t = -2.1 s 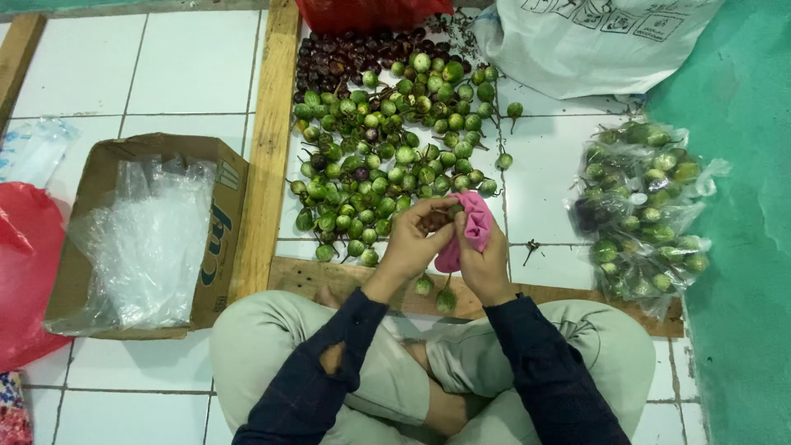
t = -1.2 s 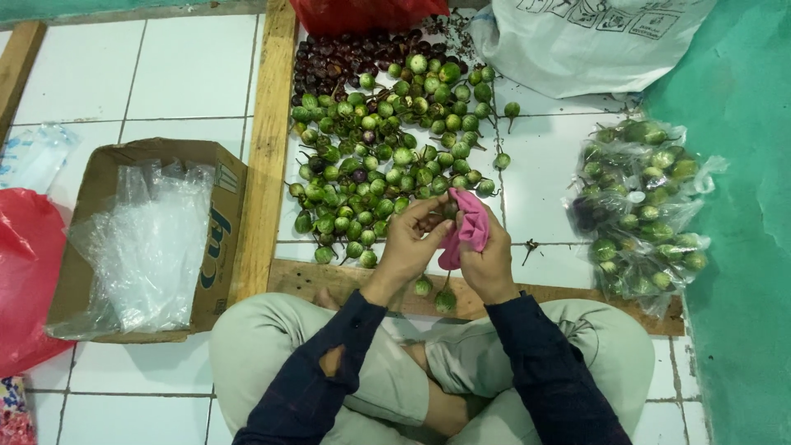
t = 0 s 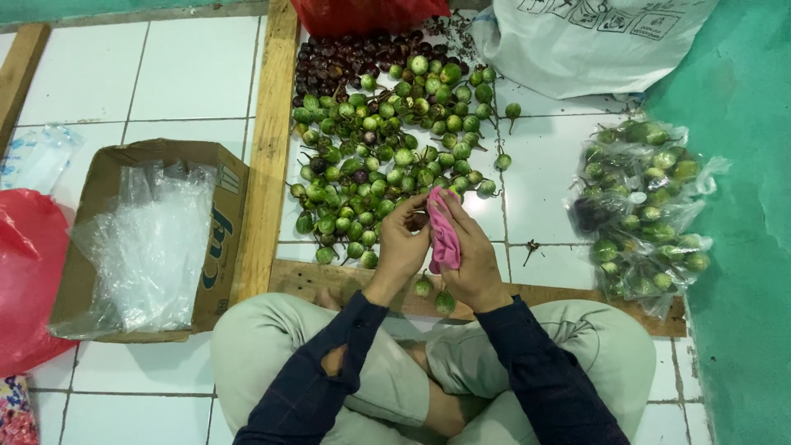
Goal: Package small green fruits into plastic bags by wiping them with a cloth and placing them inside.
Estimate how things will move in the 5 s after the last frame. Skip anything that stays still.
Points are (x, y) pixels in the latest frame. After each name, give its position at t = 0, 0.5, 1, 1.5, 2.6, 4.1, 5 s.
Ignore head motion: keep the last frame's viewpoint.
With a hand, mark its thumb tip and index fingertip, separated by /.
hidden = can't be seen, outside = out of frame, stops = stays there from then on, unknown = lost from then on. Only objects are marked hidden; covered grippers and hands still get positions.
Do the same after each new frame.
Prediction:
pink cloth: (444, 231) (469, 249) (458, 234) (480, 223) (493, 231) (471, 232) (489, 251)
small round green fruit: hidden (462, 225) (464, 225) (466, 225) (472, 243) (434, 215) (401, 290)
left hand: (439, 215)/(435, 194) (463, 237)/(466, 213) (449, 228)/(440, 202) (469, 238)/(464, 215) (472, 258)/(473, 229) (441, 222)/(430, 209) (406, 302)/(394, 292)
right hand: (438, 236)/(431, 201) (472, 205)/(452, 215) (449, 230)/(445, 225) (470, 197)/(458, 208) (482, 202)/(481, 230) (457, 228)/(458, 215) (482, 253)/(485, 241)

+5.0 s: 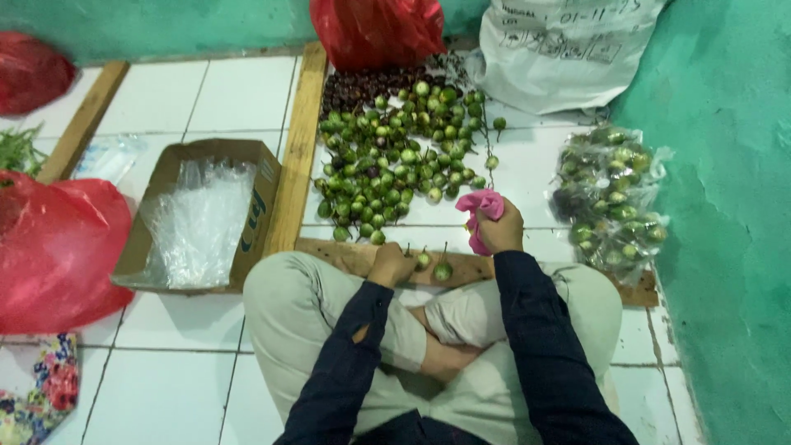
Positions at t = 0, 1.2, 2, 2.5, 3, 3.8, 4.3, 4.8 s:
pink cloth: (480, 215) (466, 241) stops
small clear plastic bag: hidden hidden hidden hidden (216, 178) (161, 172) (390, 177) (409, 181)
left hand: (411, 262)/(401, 258) (417, 297)/(410, 305) (369, 296)/(370, 292) (236, 226)/(237, 222) (221, 212)/(210, 198) (203, 187)/(175, 172) (405, 237)/(420, 205) (420, 208)/(422, 205)
right hand: (472, 212)/(475, 205) (435, 303)/(446, 295) (432, 317)/(454, 320) (420, 311)/(435, 315) (417, 304)/(431, 302) (419, 291)/(423, 283) (434, 190)/(432, 188) (435, 203)/(427, 194)

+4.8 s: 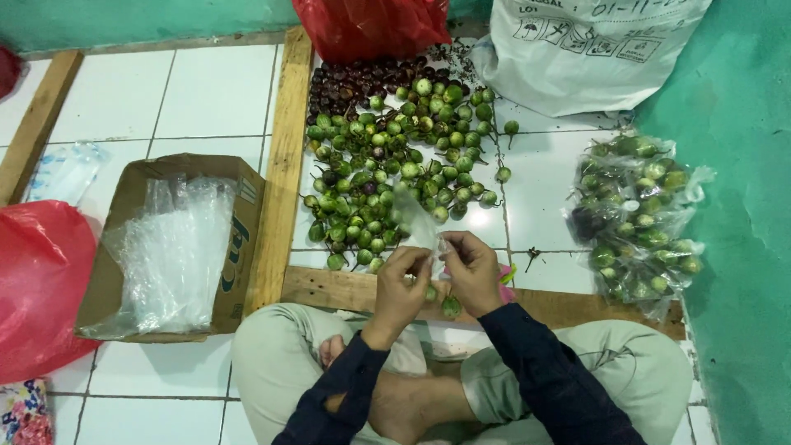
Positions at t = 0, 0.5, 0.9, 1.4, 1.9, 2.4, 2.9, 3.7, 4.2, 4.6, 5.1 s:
larger dark green fruit: (451, 305) (451, 305) (451, 305) (451, 305) (451, 304) (448, 294) (476, 277) (453, 278) (453, 271) (445, 278) (439, 276)
small clear plastic bag: (418, 225) (407, 223) (410, 223) (403, 232) (406, 241) (408, 238) (427, 251) (415, 236) (418, 228) (413, 237) (440, 277)
left hand: (432, 260)/(434, 255) (405, 258)/(408, 262) (408, 262)/(401, 250) (391, 251)/(390, 251) (394, 254)/(390, 257) (399, 260)/(397, 262) (416, 266)/(414, 268) (433, 275)/(434, 275) (430, 270)/(439, 263) (438, 280)/(447, 273) (429, 271)/(435, 266)
right hand: (448, 249)/(439, 239) (438, 264)/(429, 264) (423, 272)/(425, 248) (435, 284)/(449, 263) (439, 310)/(454, 295) (441, 301)/(439, 278) (489, 264)/(455, 263) (452, 290)/(457, 266) (458, 278)/(459, 253) (461, 276)/(463, 272) (453, 270)/(452, 281)

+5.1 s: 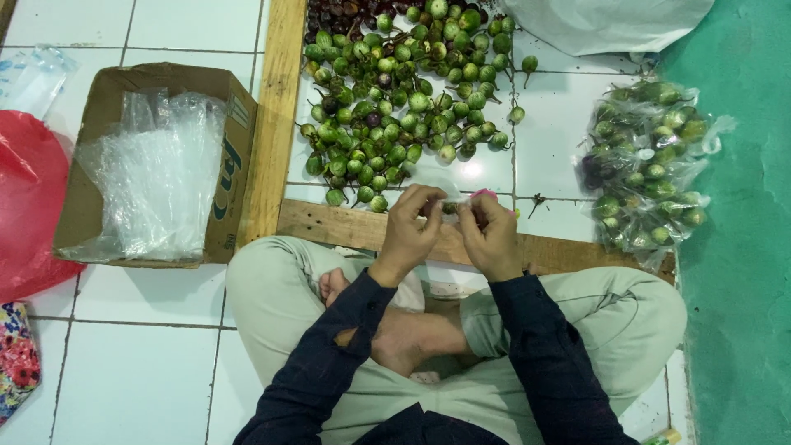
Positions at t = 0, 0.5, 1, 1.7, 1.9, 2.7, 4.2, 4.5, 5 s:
small pale green fruit: (433, 232) (433, 232) (433, 232) (436, 201) (436, 199) hidden hidden hidden hidden
small clear plastic bag: (450, 210) (448, 211) (444, 208) (428, 220) (428, 219) (441, 208) (415, 217) (425, 217) (423, 210)
left hand: (441, 202)/(447, 197) (430, 192)/(438, 188) (424, 193)/(430, 188) (419, 191)/(423, 186) (419, 193)/(421, 190) (421, 189)/(423, 185) (408, 188)/(411, 188) (415, 193)/(416, 191) (429, 210)/(424, 197)
right hand: (463, 205)/(461, 216) (452, 211)/(454, 212) (431, 242)/(431, 216) (434, 212)/(433, 189) (437, 209)/(433, 189) (468, 195)/(468, 194) (427, 211)/(425, 186) (425, 207)/(434, 192) (437, 204)/(433, 188)

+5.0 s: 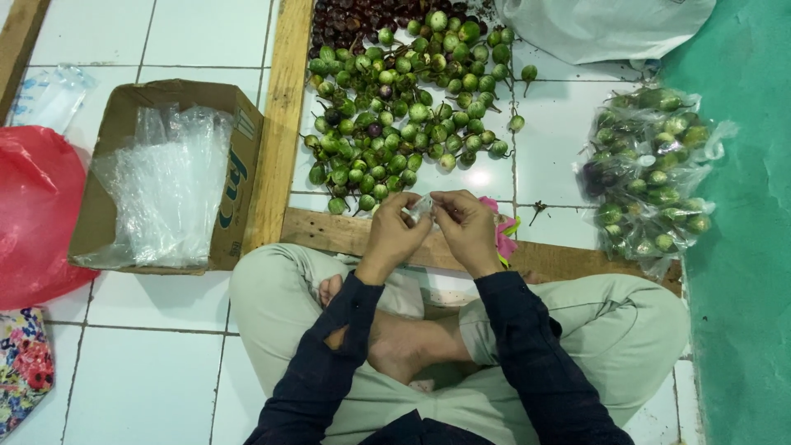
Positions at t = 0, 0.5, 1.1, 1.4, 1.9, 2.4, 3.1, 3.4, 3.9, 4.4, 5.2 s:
small clear plastic bag: (421, 215) (426, 214) (427, 219) (429, 226) (434, 233) (439, 244) (441, 235) (450, 233) (430, 273) (423, 259) (440, 256)
left hand: (427, 215)/(423, 203) (414, 207)/(418, 196) (409, 210)/(412, 204) (417, 214)/(422, 208) (414, 225)/(423, 214) (421, 225)/(429, 222) (438, 229)/(438, 212) (458, 245)/(465, 238) (436, 246)/(440, 251) (423, 258)/(408, 268) (442, 249)/(445, 243)
right hand: (435, 209)/(431, 194) (439, 204)/(438, 188) (445, 216)/(439, 200) (448, 211)/(438, 199) (454, 238)/(440, 218) (455, 245)/(442, 224) (443, 236)/(436, 216) (467, 219)/(461, 209) (451, 257)/(438, 218) (439, 256)/(433, 254) (445, 235)/(438, 226)

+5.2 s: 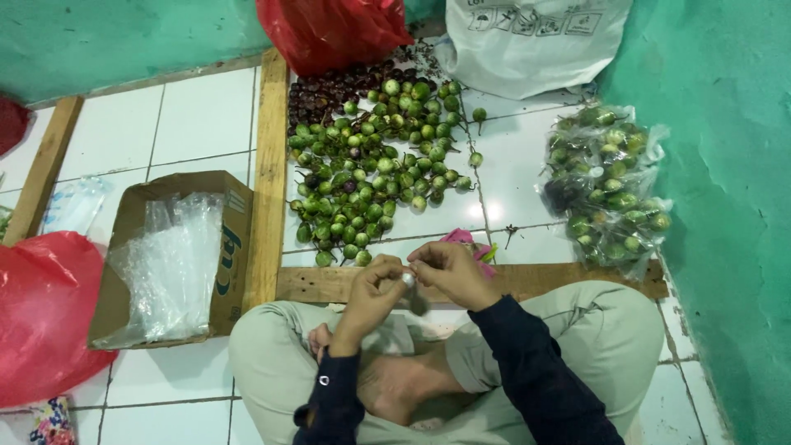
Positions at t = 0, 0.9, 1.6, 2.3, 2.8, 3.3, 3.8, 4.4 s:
small clear plastic bag: (412, 289) (402, 273) (400, 275) (400, 278) (436, 246) (577, 195) (591, 188) (594, 187)
left hand: (411, 281)/(413, 275) (396, 268)/(397, 266) (398, 267)/(395, 261) (398, 259)/(402, 257) (436, 223)/(435, 231) (567, 201)/(552, 198) (581, 204)/(566, 199) (551, 236)/(548, 226)
right hand: (414, 268)/(407, 261) (405, 273)/(405, 258) (402, 272)/(409, 264) (405, 265)/(406, 267) (441, 239)/(441, 231) (604, 180)/(601, 197) (619, 182)/(636, 183) (619, 184)/(636, 183)

